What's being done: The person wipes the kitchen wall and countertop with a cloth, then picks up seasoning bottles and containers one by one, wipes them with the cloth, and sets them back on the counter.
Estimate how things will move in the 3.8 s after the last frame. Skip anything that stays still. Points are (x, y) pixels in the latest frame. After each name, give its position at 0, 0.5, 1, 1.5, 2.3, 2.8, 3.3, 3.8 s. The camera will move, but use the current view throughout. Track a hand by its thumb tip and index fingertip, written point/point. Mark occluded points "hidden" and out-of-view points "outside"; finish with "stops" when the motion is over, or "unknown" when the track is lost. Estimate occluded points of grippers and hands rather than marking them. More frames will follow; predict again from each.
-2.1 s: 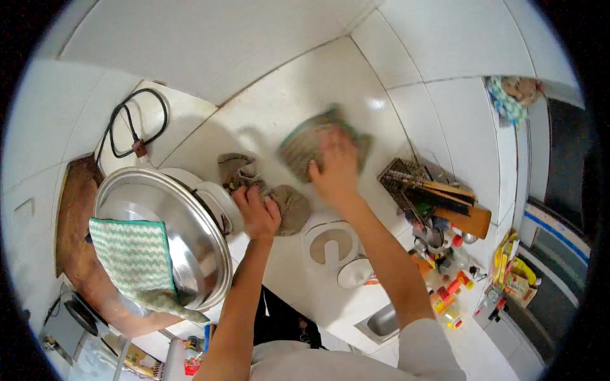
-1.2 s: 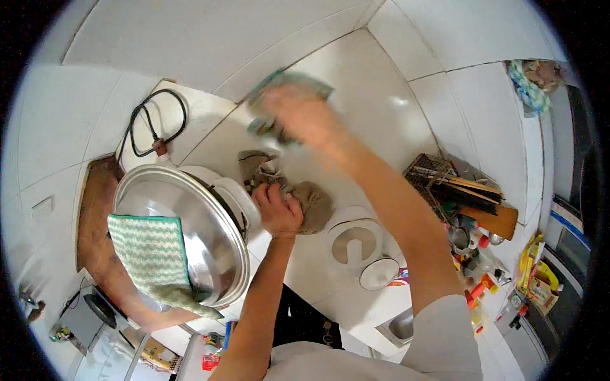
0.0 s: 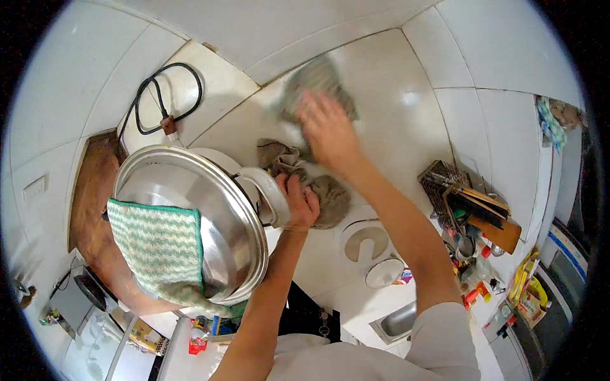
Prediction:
gray-green cloth with green trim: (317, 97) (326, 119) (395, 109) (399, 124) (390, 144) (400, 132) (408, 135) (352, 93)
right hand: (318, 124)/(311, 101) (321, 146)/(335, 115) (381, 108)/(412, 101) (395, 104)/(416, 91) (386, 146)/(406, 135) (386, 146)/(407, 134) (406, 119)/(429, 124) (327, 95)/(336, 70)

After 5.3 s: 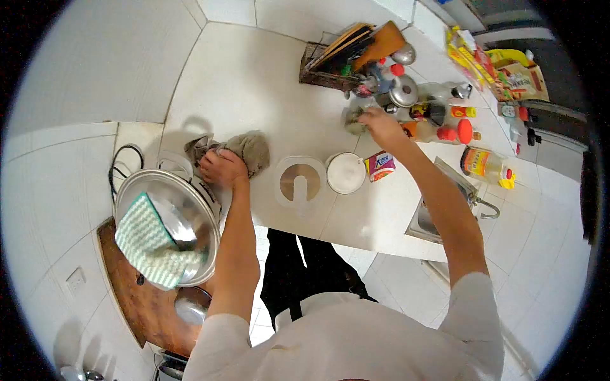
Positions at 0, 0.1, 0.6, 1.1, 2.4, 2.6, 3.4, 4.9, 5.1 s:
gray-green cloth with green trim: (357, 119) (393, 136) (398, 233) (387, 198) (408, 235) (422, 224) (470, 254) (440, 279) (455, 269)
red-capped bottle with orange label: (424, 131) (424, 131) (424, 131) (424, 131) (431, 134) (449, 138) (461, 203) (453, 263) (441, 277)
left hand: (222, 151)/(212, 152) (222, 150)/(211, 152) (304, 220)/(291, 200) (374, 209)/(380, 183) (454, 135)/(449, 127) (471, 133)/(465, 125) (503, 246)/(503, 212) (525, 277)/(518, 258) (491, 303)/(496, 281)
right hand: (372, 130)/(365, 121) (403, 141)/(402, 129) (405, 228)/(405, 224) (393, 200)/(389, 194) (419, 236)/(412, 231) (434, 228)/(427, 222) (483, 257)/(479, 236) (470, 255)/(445, 249) (486, 252)/(460, 238)

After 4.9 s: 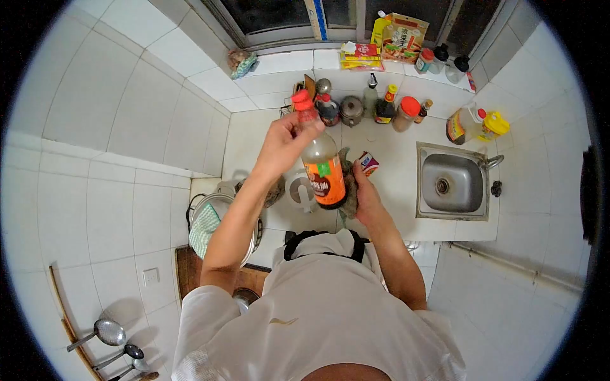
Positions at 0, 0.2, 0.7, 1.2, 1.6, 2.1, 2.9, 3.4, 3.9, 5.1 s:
gray-green cloth with green trim: (348, 186) (350, 173) (348, 175) (358, 210) (356, 180) (302, 120) (343, 184) (384, 222) (384, 233) (390, 232)
red-capped bottle with orange label: (321, 160) (328, 175) (297, 147) (298, 138) (278, 127) (281, 139) (280, 144) (230, 117) (225, 109) (224, 114)
left hand: (321, 127)/(319, 125) (333, 158)/(332, 147) (303, 181)/(310, 163) (305, 180)/(312, 159) (283, 153)/(266, 129) (282, 142)/(266, 122) (270, 133)/(265, 131) (228, 110)/(223, 114) (223, 102)/(220, 105) (378, 113)/(373, 102)
right hand: (358, 159)/(333, 163) (362, 149)/(339, 153) (367, 155)/(346, 157) (373, 170)/(357, 167) (379, 163)/(358, 160) (314, 136)/(317, 124) (355, 167)/(351, 172) (399, 207)/(392, 212) (399, 221)/(394, 226) (401, 227)/(391, 233)

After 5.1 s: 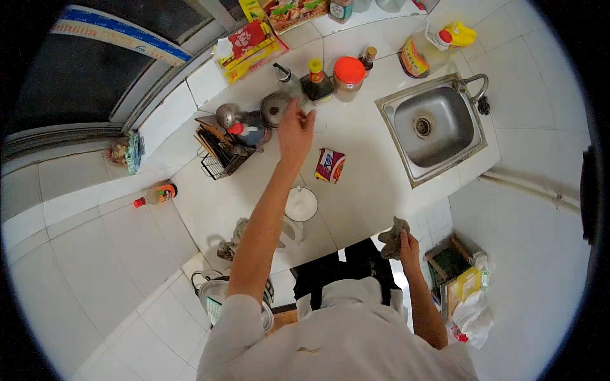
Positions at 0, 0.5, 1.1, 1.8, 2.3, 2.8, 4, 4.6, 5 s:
gray-green cloth with green trim: (394, 239) (412, 246) (410, 242) (403, 244) (399, 242) (386, 233) (384, 237) (394, 217) (421, 232)
clear glass oil bottle with spout: (292, 86) (292, 86) (292, 86) (290, 85) (284, 105) (146, 145) (114, 135) stops
clear seasoning jar with black lid: (362, 4) (362, 4) (362, 4) (362, 4) (362, 4) (362, 4) (362, 4) (362, 4) outside
left hand: (313, 115)/(298, 102) (335, 74)/(315, 71) (299, 83)/(277, 85) (297, 81)/(283, 85) (291, 103)/(275, 100) (114, 142)/(117, 168) (91, 133)/(90, 137) outside outside
right hand: (404, 230)/(396, 236) (424, 238)/(414, 241) (423, 231)/(415, 232) (415, 232)/(408, 234) (410, 231)/(402, 234) (395, 223)/(388, 225) (395, 227)/(389, 233) (408, 214)/(399, 210) (433, 226)/(424, 220)

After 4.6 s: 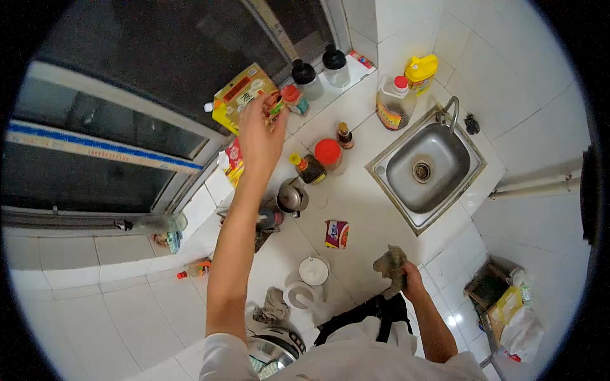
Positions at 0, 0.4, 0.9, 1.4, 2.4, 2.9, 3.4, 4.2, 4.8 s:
gray-green cloth with green trim: (391, 269) (420, 276) (451, 264) (409, 299) (490, 318) (444, 333) (400, 346) (445, 342) (437, 347)
clear seasoning jar with black lid: (307, 80) (307, 79) (306, 82) (370, 267) (471, 275) (440, 293) (407, 302) (400, 297) (411, 312)
left hand: (285, 113)/(267, 98) (322, 82)/(292, 62) (346, 108)/(314, 69) (374, 299)/(364, 262) (465, 318)/(482, 296) (427, 334)/(413, 323) (398, 364)/(392, 316) (420, 339)/(390, 328) (420, 350)/(406, 335)
right hand: (403, 264)/(396, 261) (432, 269)/(423, 265) (468, 264)/(459, 261) (393, 330)/(394, 302) (491, 321)/(485, 305) (457, 324)/(443, 315) (424, 344)/(410, 330) (440, 348)/(436, 340) (448, 337)/(435, 339)

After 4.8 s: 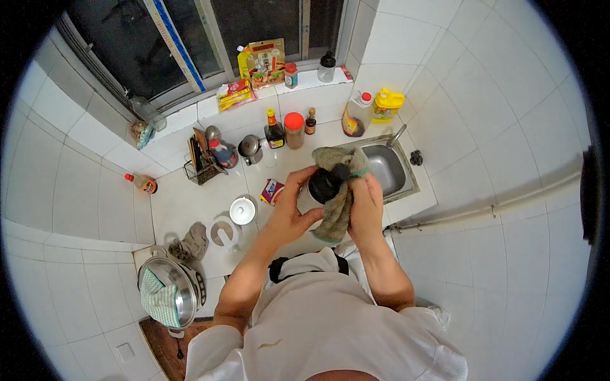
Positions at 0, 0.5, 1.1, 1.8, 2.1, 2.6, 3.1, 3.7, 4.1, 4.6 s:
gray-green cloth with green trim: (341, 189) (326, 183) (334, 181) (325, 204) (340, 195) (340, 194) (333, 204) (342, 197) (342, 191) (351, 185)
clear seasoning jar with black lid: (322, 188) (304, 165) (314, 167) (302, 175) (310, 176) (322, 181) (321, 181) (318, 180) (316, 170) (313, 171)
left hand: (327, 213)/(316, 169) (310, 186)/(292, 149) (308, 178)/(305, 154) (294, 171)/(290, 148) (310, 179)/(291, 154) (335, 188)/(320, 165) (315, 180)/(311, 155) (313, 165)/(313, 155) (328, 172)/(310, 157) (328, 180)/(307, 155)
right hand: (350, 176)/(338, 173) (323, 192)/(318, 184) (334, 170)/(327, 178) (322, 179)/(312, 176) (344, 174)/(328, 171) (319, 185)/(324, 168) (321, 195)/(320, 174) (333, 178)/(318, 172) (329, 181)/(328, 171) (331, 196)/(337, 176)

